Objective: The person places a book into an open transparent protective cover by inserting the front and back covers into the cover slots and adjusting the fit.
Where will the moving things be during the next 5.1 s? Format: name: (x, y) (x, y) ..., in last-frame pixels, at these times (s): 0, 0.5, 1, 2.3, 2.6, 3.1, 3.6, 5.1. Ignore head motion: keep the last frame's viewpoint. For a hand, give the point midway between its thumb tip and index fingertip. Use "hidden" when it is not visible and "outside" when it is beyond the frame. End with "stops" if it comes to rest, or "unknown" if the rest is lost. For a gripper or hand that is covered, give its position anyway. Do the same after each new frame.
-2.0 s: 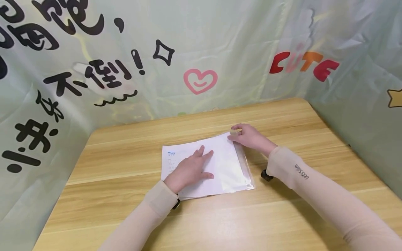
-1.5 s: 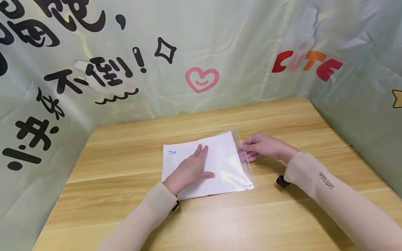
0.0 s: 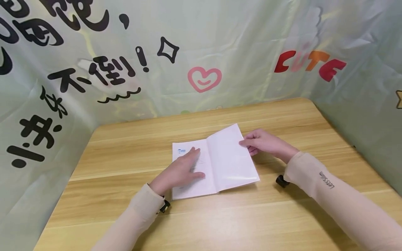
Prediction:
yellow book with clear plastic cover: (212, 165) (229, 160) (225, 160) (215, 163) (214, 163) (215, 162) (214, 163) (212, 159)
right hand: (249, 146) (264, 137) (254, 135) (227, 135) (224, 139) (217, 151) (214, 164) (222, 172)

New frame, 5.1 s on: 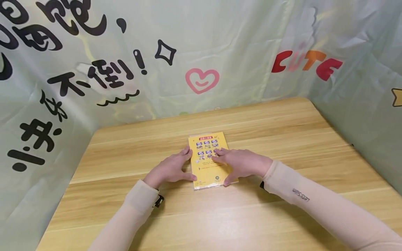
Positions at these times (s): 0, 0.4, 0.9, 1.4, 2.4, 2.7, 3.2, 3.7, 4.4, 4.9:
right hand: (221, 172) (233, 164) (236, 166) (235, 167) (237, 162) (238, 165) (235, 167) (231, 169) stops

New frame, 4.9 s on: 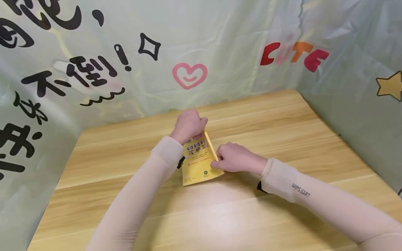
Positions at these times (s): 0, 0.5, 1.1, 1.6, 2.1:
yellow book with clear plastic cover: (201, 153) (198, 152) (213, 148) (223, 144) (213, 161)
left hand: (205, 125) (201, 124) (202, 120) (199, 123) (196, 139)
right hand: (222, 167) (219, 159) (233, 112) (243, 97) (240, 104)

